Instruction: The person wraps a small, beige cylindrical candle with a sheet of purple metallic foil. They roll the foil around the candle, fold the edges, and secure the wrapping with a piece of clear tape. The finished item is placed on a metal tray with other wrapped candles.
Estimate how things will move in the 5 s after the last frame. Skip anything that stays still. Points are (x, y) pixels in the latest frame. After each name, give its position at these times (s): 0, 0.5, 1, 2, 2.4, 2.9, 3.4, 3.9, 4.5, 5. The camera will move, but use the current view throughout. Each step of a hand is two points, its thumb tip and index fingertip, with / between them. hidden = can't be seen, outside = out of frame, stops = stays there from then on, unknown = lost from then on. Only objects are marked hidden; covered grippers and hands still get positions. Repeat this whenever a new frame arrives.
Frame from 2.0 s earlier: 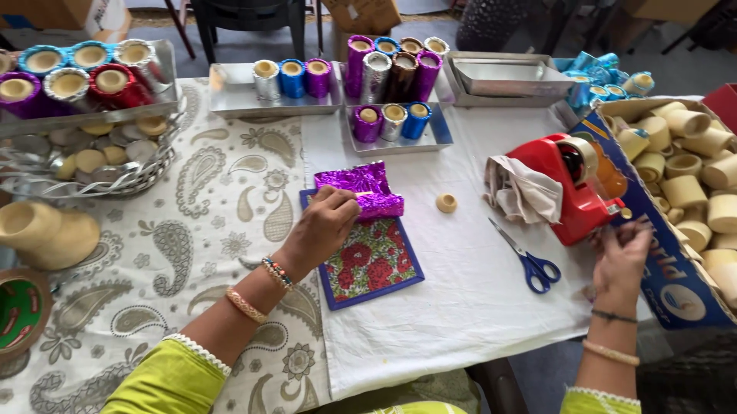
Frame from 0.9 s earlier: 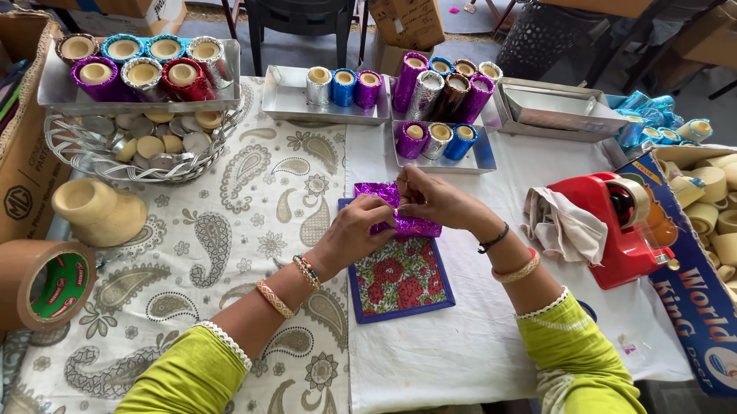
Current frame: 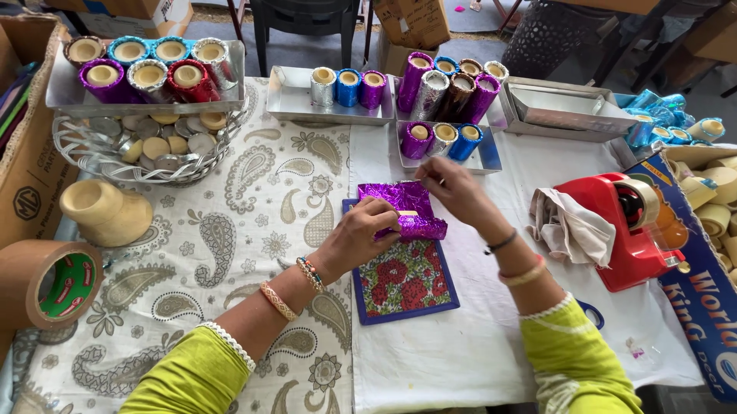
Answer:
left hand: (398, 237)/(395, 227) (371, 191)/(371, 187) (384, 192)/(379, 180) (389, 200)/(392, 202) (395, 217)/(400, 210) (387, 229)/(395, 215) (404, 236)/(405, 207) (391, 230)/(395, 211) stops
right hand: (419, 185)/(421, 180) (406, 234)/(400, 211) (409, 240)/(400, 207) (407, 225)/(404, 184) (406, 225)/(410, 200) (409, 222)/(411, 207) (409, 224)/(410, 205) (412, 231)/(423, 216) (688, 220)/(693, 227) (658, 237)/(660, 236)

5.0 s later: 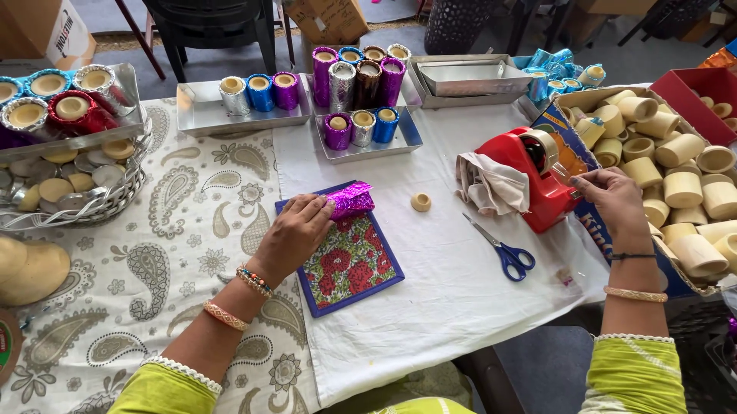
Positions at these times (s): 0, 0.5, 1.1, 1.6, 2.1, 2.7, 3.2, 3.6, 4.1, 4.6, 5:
left hand: (330, 221)/(331, 203) (330, 222)/(331, 202) (333, 224)/(334, 206) (333, 223)/(333, 207) (333, 224)/(335, 206) (334, 223)/(335, 204) (334, 222)/(335, 207) (334, 224)/(335, 208) (331, 222)/(334, 207) (334, 222)/(334, 207) (338, 221)/(327, 186)
right hand: (574, 182)/(576, 181) (585, 183)/(595, 175) (593, 195)/(598, 199) (592, 199)/(597, 200) (592, 201)/(596, 201) (587, 202)/(591, 205) (498, 198)/(498, 192) (349, 197)/(351, 195) (345, 199)/(347, 195) (354, 193)/(352, 183) (381, 154)/(376, 165)

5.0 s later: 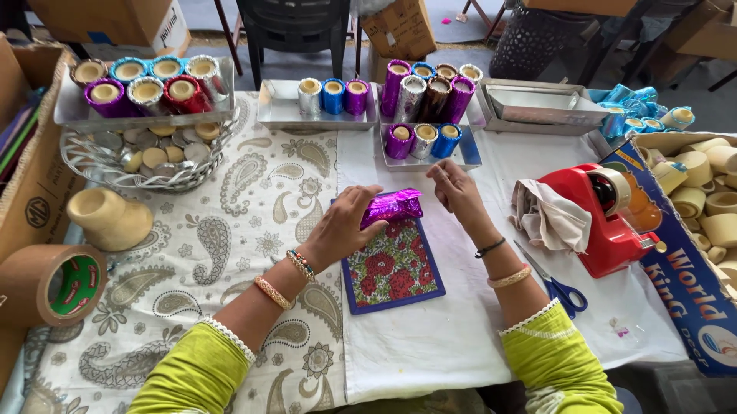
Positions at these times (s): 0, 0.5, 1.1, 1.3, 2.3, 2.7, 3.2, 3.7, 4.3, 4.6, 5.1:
candle wrapped in purple foil: (390, 207) (401, 187) (392, 176) (390, 183) (382, 200) (383, 198) (382, 201) (382, 206) (379, 208) (381, 210) (382, 213)
left hand: (385, 225)/(380, 190) (404, 205)/(394, 161) (406, 203)/(384, 160) (395, 196)/(385, 169) (383, 187)/(380, 179) (389, 189)/(385, 173) (380, 183)/(376, 166) (383, 186)/(381, 165) (386, 199)/(382, 174) (379, 193)/(382, 186) (383, 199)/(384, 194)
right hand: (436, 167)/(428, 177) (425, 172)/(425, 172) (401, 186)/(403, 151) (403, 188)/(403, 151) (390, 195)/(389, 164) (392, 190)/(397, 162) (394, 193)/(395, 166) (389, 194)/(388, 169) (389, 194)/(390, 187) (395, 198)/(396, 189) (390, 199)/(390, 186)

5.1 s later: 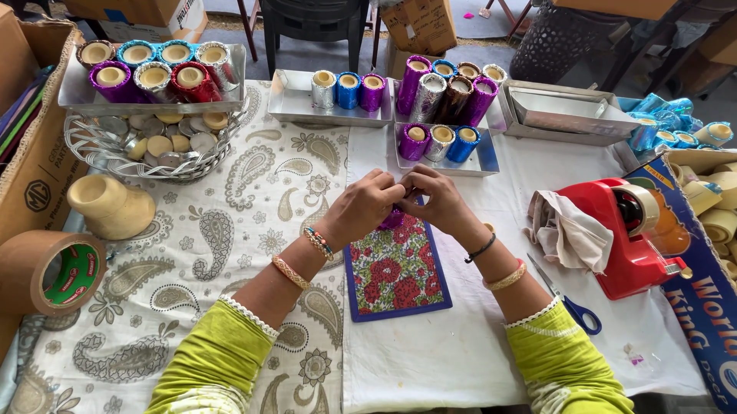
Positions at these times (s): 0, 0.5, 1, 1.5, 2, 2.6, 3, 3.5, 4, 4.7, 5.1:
left hand: (393, 203)/(394, 198) (390, 207)/(390, 192) (385, 218)/(394, 205) (386, 216)/(387, 213) (384, 218)/(387, 208) (393, 240)/(387, 200) (390, 234)/(385, 203) (388, 235)/(387, 200) (380, 233)/(386, 196) (376, 234)/(387, 202) (374, 231)/(385, 200)
right hand: (400, 203)/(401, 190) (399, 208)/(406, 200) (412, 209)/(408, 197) (408, 213)/(398, 197) (406, 215)/(394, 203) (407, 217)/(392, 208) (407, 210)/(394, 190) (393, 236)/(397, 196) (459, 225)/(464, 187) (657, 245)/(660, 244) (678, 236)/(674, 239)

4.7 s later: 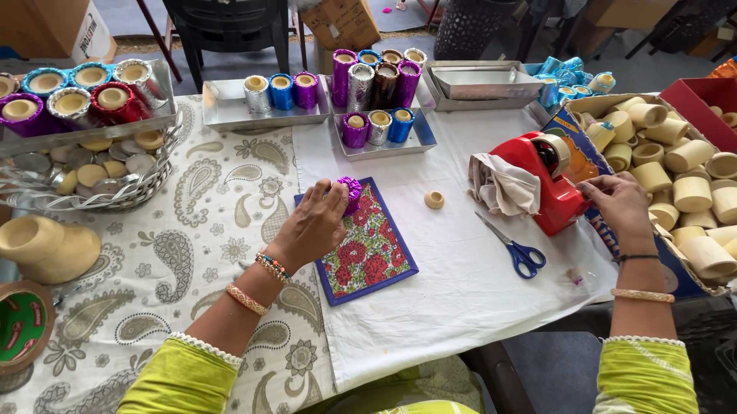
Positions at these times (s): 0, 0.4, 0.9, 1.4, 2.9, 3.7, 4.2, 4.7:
left hand: (338, 222)/(342, 189) (335, 219)/(340, 187) (334, 218)/(340, 186) (340, 222)/(344, 186) (342, 226)/(353, 195) (344, 217)/(348, 186) (344, 219)/(345, 195) (350, 211)/(344, 162)
right hand: (582, 186)/(585, 184) (596, 174)/(594, 177) (601, 192)/(613, 189) (598, 204)/(614, 205) (349, 188)/(356, 171) (355, 188)/(360, 166) (351, 181)/(358, 171) (357, 176)/(355, 176)

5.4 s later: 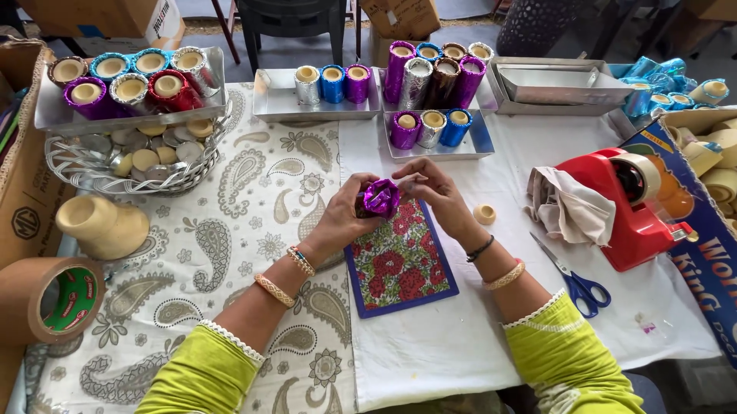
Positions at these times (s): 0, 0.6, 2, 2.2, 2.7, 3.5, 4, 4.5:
candle wrapped in purple foil: (379, 200) (385, 205) (394, 208) (393, 205) (388, 205) (392, 200) (388, 201) (390, 206)
left hand: (386, 221)/(378, 179) (385, 217)/(376, 184) (391, 219)/(390, 189) (392, 215)/(388, 186) (387, 211)/(385, 184) (395, 225)/(391, 209) stops
right hand: (410, 185)/(402, 175) (382, 226)/(393, 196) (414, 219)/(398, 194) (406, 217)/(399, 200) (393, 213)/(396, 202) (391, 207)/(401, 179) (397, 202)/(397, 182) (414, 206)/(406, 194)

